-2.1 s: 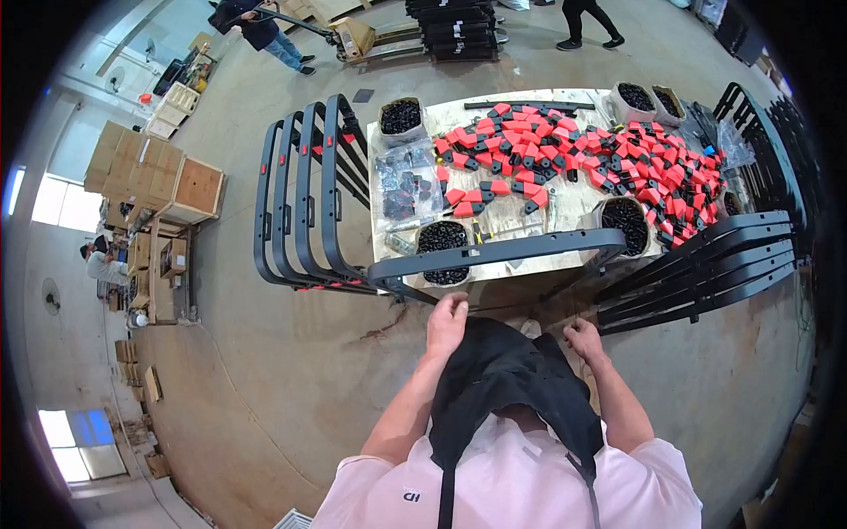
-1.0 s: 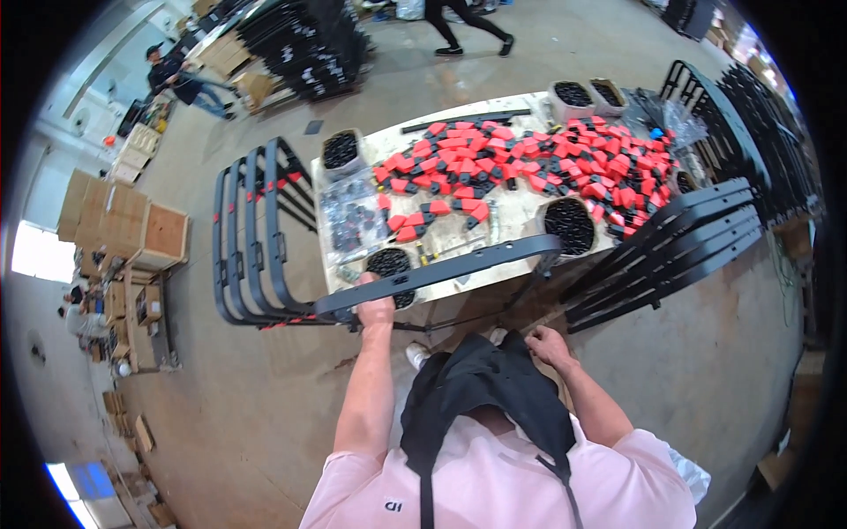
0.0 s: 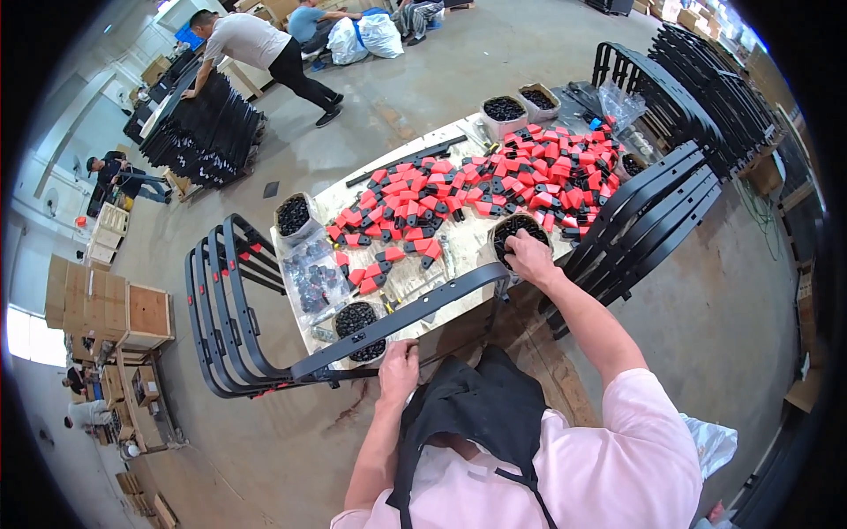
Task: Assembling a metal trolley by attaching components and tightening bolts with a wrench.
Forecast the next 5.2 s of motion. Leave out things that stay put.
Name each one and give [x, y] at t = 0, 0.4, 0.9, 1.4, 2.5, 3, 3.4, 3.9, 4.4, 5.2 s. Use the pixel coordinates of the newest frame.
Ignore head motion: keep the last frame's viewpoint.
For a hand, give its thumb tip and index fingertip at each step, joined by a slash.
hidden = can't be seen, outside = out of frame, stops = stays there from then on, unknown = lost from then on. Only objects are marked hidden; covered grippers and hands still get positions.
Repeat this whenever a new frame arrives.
red and black plastic latch: hidden hidden [423, 255] [444, 342] [482, 402] [497, 367] [517, 339] [505, 320] stops
left hand: [413, 349]/[412, 344] [429, 305]/[420, 298] [424, 268]/[415, 256] [430, 351]/[433, 332] [474, 359]/[488, 363] [497, 354]/[493, 343] [515, 330]/[513, 327] [504, 315]/[502, 310] stops
right hand: [507, 260]/[509, 250] [524, 248]/[527, 249] [555, 317]/[555, 323] [497, 332]/[496, 334] [488, 380]/[491, 381] [494, 336]/[502, 345] [543, 307]/[535, 305] [526, 298]/[515, 296] [515, 298]/[504, 298] [515, 299]/[510, 292]

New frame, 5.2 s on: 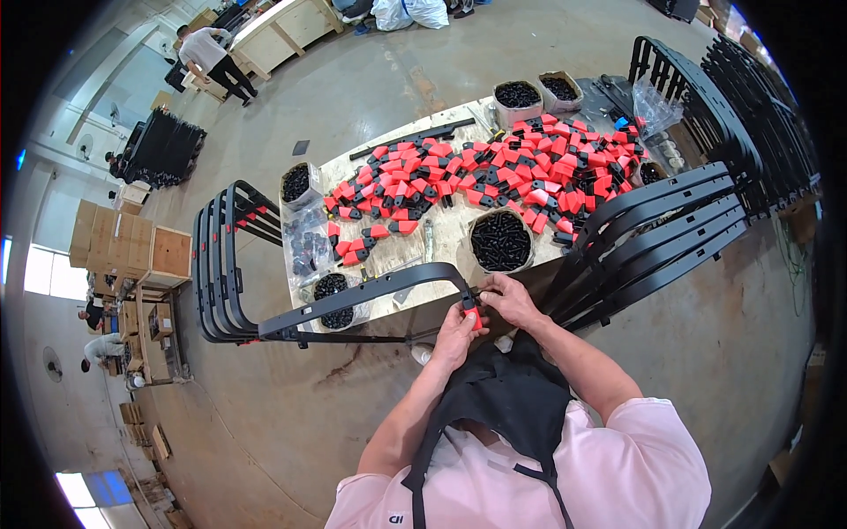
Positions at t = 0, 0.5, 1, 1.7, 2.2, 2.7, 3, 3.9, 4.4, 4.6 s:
left hand: [473, 312]/[474, 301] [472, 310]/[473, 300] [475, 310]/[478, 298] [420, 316]/[421, 313] [348, 309]/[339, 311] stops
right hand: [483, 297]/[481, 288] [480, 295]/[481, 292] [477, 297]/[482, 294] [470, 308]/[485, 297] [470, 306]/[486, 295] [462, 313]/[477, 300] stops

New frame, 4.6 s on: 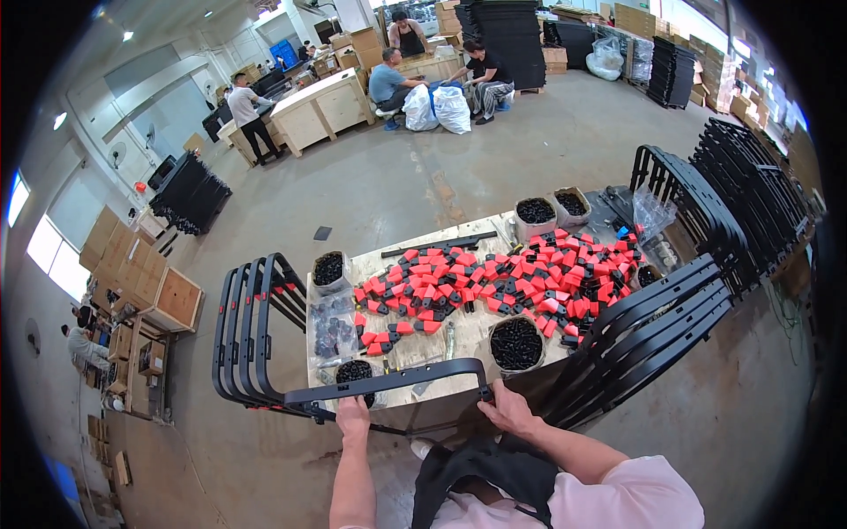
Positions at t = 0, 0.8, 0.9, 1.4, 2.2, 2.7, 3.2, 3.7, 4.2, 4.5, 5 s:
left hand: [360, 397]/[353, 394] [434, 410]/[435, 400] [436, 410]/[439, 400] [465, 402]/[466, 398] [472, 393]/[472, 391] [472, 391]/[470, 396] [474, 388]/[473, 391] [477, 395]/[475, 391] [474, 391]/[475, 388] [477, 391]/[475, 388] [479, 390]/[473, 380]

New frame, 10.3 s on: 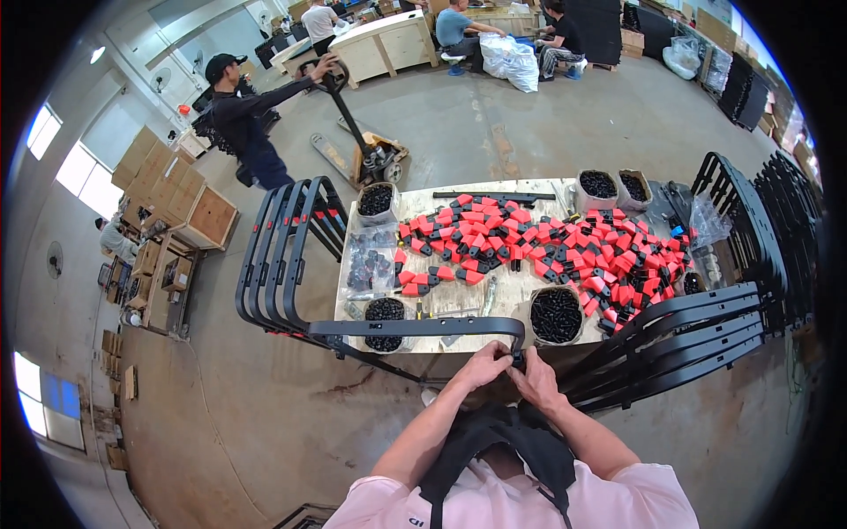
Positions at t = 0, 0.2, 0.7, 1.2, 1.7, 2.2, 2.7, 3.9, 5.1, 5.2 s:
left hand: [509, 350]/[506, 359] [506, 354]/[501, 355] [507, 352]/[505, 354] [508, 354]/[504, 358] [506, 354]/[502, 358] [504, 356]/[500, 359] [458, 296]/[456, 286] [439, 375]/[437, 367] [424, 461]/[427, 459] [415, 461]/[419, 458]
right hand: [510, 369]/[527, 360] [510, 369]/[526, 360] [510, 369]/[527, 361] [510, 369]/[525, 361] [521, 362]/[528, 360] [519, 356]/[525, 358] [534, 383]/[537, 382] [547, 313]/[547, 304] [471, 417]/[469, 420] [451, 419]/[451, 420]

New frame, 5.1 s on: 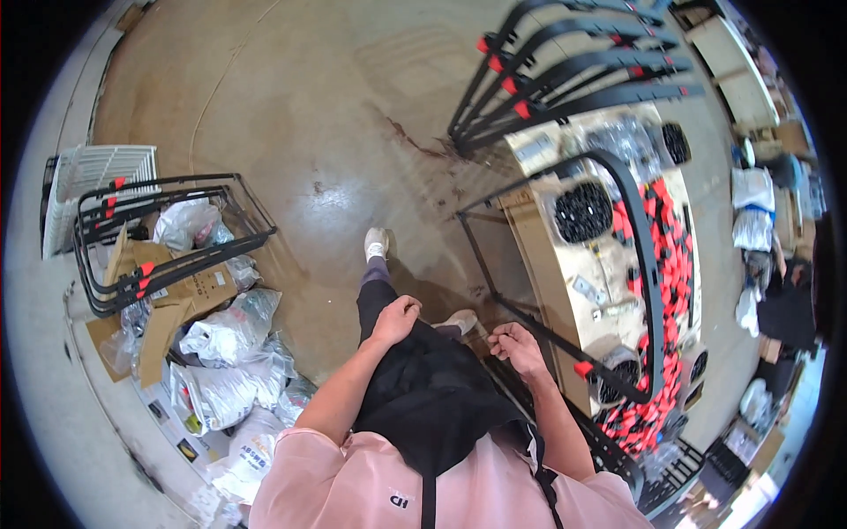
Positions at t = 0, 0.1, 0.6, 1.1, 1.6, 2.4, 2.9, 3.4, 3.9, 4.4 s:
red and black plastic latch: hidden hidden hidden [540, 133] [540, 133] [537, 137] [442, 1] [420, 58] [510, 194] [519, 189]
small black bolt: hidden hidden hidden hidden hidden hidden hidden [397, 114] [392, 215] [494, 158]
left hand: [417, 307]/[418, 305] [412, 297]/[413, 295] [339, 184]/[343, 187] [319, 101]/[323, 106] [381, 21]/[383, 26] [449, 31]/[451, 34] [442, 9]/[443, 18] [427, 76]/[435, 86] [508, 211]/[512, 214] [514, 203]/[519, 205]
right hand: [502, 340]/[496, 336] [492, 322]/[487, 319] [408, 200]/[413, 209] [375, 73]/[377, 79] [488, 96]/[488, 101] [532, 148]/[531, 157] [432, 9]/[434, 19] [391, 109]/[404, 118] [385, 211]/[393, 212] [491, 157]/[487, 149]

